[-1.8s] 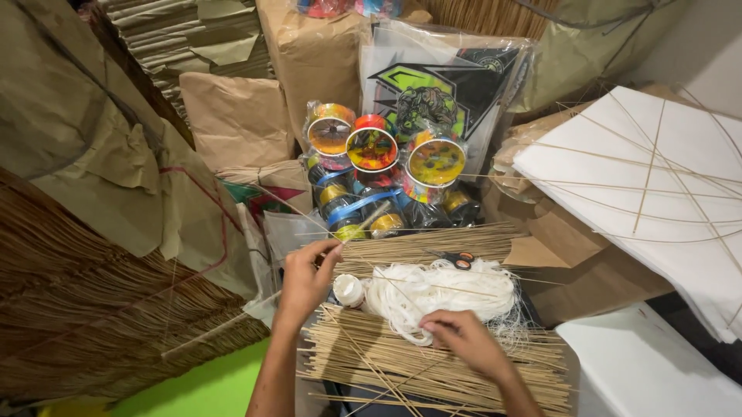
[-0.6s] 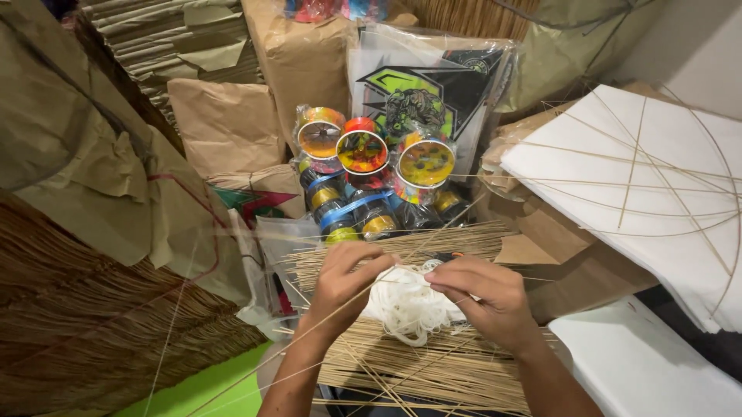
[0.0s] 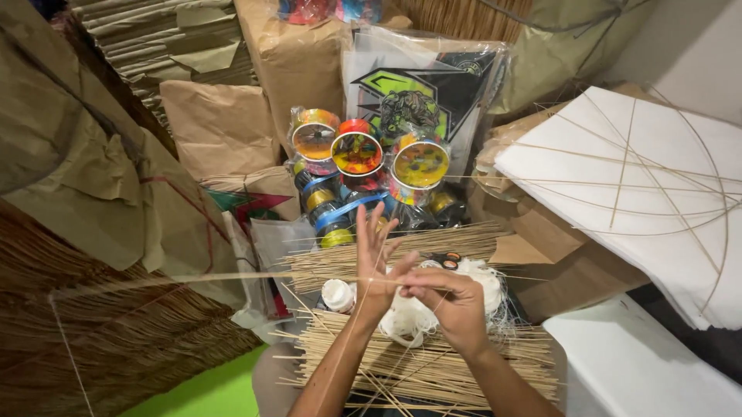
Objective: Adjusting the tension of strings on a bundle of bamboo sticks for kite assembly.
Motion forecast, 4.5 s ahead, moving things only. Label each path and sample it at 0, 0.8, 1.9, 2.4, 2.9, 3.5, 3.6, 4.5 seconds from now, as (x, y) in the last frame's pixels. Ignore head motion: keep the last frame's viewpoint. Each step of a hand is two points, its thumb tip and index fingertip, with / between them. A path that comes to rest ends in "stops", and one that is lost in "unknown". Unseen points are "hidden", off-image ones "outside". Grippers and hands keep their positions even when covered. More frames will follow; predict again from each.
bamboo kite frame with string: (365, 278) (497, 210) (730, 141) outside outside outside outside outside
left hand: (417, 255)/(359, 204) (353, 236)/(354, 229) (424, 196)/(418, 170) (536, 208)/(524, 166) (573, 224)/(540, 206) (598, 252)/(600, 232) (597, 252)/(596, 235) outside
right hand: (408, 290)/(403, 282) (507, 238)/(499, 224) outside outside outside outside/(739, 166) outside outside

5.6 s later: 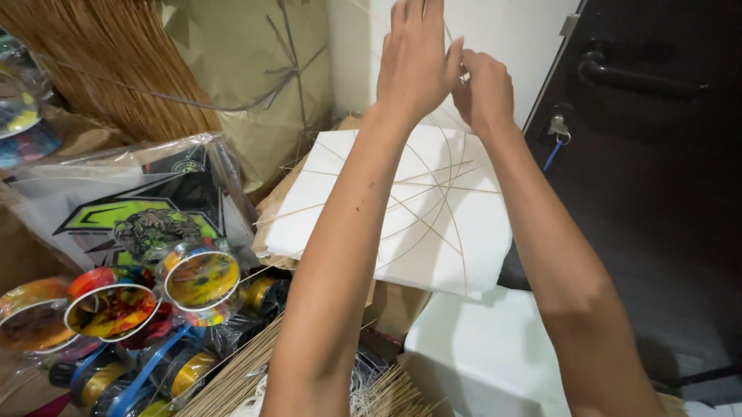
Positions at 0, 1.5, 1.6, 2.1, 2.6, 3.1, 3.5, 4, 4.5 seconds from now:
bamboo kite frame with string: (454, 64) (473, 97) (476, 99) (468, 115) stops
left hand: (456, 42)/outside (437, 128)/(440, 92) (439, 141)/(441, 108) (355, 275)/(351, 278) (320, 333)/(324, 330) (325, 332)/(333, 324) (375, 345)/(371, 295) (334, 333)/(341, 338) (312, 349)/(321, 337)
right hand: (462, 71)/(460, 82) (463, 79)/(498, 47) (462, 78)/(497, 40) (375, 282)/(372, 278) (378, 312)/(372, 316) (361, 345)/(348, 289) (366, 303)/(355, 298) (374, 328)/(367, 329) (352, 341)/(343, 339)

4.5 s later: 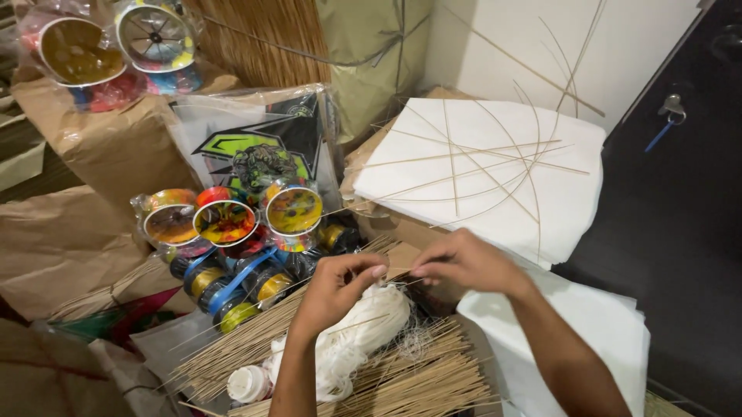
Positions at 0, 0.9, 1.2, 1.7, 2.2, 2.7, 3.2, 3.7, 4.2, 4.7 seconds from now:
bundle of pale bamboo sticks: (388, 382) (388, 382) outside outside outside outside outside outside stops
left hand: (384, 270)/(392, 263) (303, 373)/(295, 355) (343, 410)/(315, 379) (342, 412)/(307, 384) (343, 411)/(309, 384) (343, 414)/(312, 385) (338, 411)/(307, 385) (333, 409)/(305, 384) outside outside
right hand: (416, 275)/(408, 274) (484, 166)/(503, 134) (334, 367)/(318, 338) (319, 398)/(314, 364) (321, 388)/(318, 359) (318, 392)/(316, 360) (317, 394)/(315, 361) outside outside outside

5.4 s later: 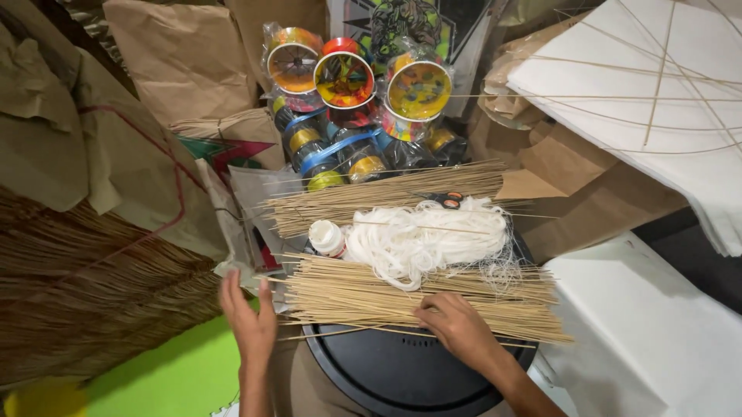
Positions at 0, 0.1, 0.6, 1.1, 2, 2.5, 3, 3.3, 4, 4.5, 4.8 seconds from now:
left hand: (262, 284)/(236, 269) (267, 284)/(253, 269) (295, 282)/(280, 263) (303, 287)/(290, 267) (397, 324)/(394, 293) (402, 326)/(393, 304) (397, 319)/(390, 304) (404, 329)/(395, 303) (387, 320)/(393, 302) (399, 321)/(395, 313) (405, 325)/(397, 312)
right hand: (419, 322)/(416, 313) (419, 321)/(416, 313) (413, 321)/(406, 308) (388, 343)/(385, 309) (397, 323)/(398, 307) (404, 309)/(405, 305) (407, 308)/(405, 302) (408, 307)/(408, 296) (403, 328)/(409, 316) (402, 324)/(408, 316) (411, 308)/(412, 302)

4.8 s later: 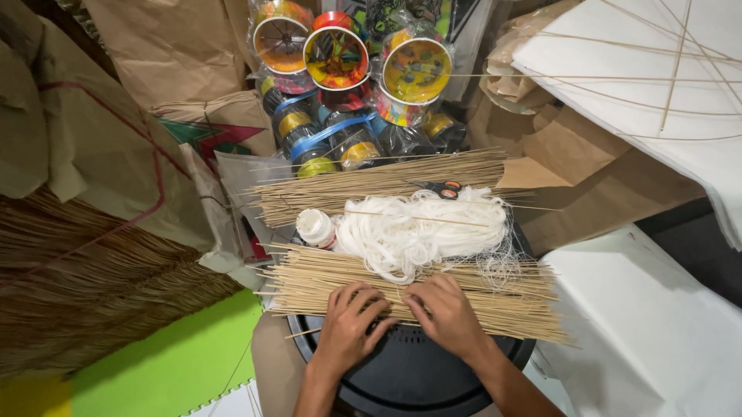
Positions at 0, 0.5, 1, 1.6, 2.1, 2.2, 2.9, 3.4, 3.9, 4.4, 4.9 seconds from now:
left hand: (397, 319)/(389, 306) (390, 313)/(388, 308) (388, 310)/(384, 310) (377, 305)/(385, 301) (372, 298)/(376, 296) (383, 306)/(382, 301) (389, 315)/(390, 314) (391, 316)/(389, 314) (390, 315)/(389, 315) (394, 317)/(389, 314) (414, 315)/(418, 308)
right hand: (404, 301)/(404, 296) (395, 318)/(398, 308) (395, 313)/(397, 310) (398, 307)/(401, 305) (401, 303)/(402, 297) (402, 303)/(402, 296) (397, 316)/(399, 311) (397, 318)/(398, 311) (397, 318)/(399, 313) (394, 314)/(403, 303) (396, 312)/(410, 297)

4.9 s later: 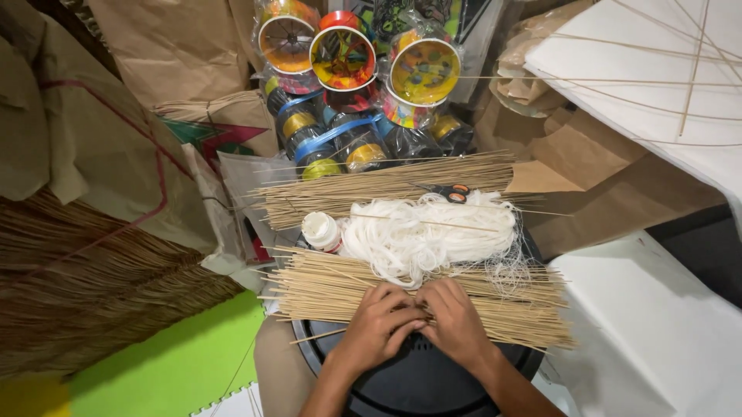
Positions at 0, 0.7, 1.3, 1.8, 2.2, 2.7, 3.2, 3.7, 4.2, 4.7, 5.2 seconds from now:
left hand: (422, 322)/(426, 315) (423, 325)/(419, 324) (413, 313)/(409, 312) (417, 318)/(413, 317) (411, 309)/(410, 306) (395, 296)/(397, 289) (394, 297)/(393, 289) (379, 291)/(381, 285) (373, 288)/(371, 273) (399, 304)/(401, 304) (406, 308)/(407, 307)
right hand: (403, 318)/(417, 304) (401, 321)/(412, 304) (397, 322)/(413, 305) (400, 319)/(413, 303) (398, 320)/(412, 302) (403, 310)/(412, 306) (402, 310)/(411, 305) (402, 310)/(411, 305) (403, 310)/(410, 305) (412, 308)/(408, 302) (414, 308)/(411, 303)

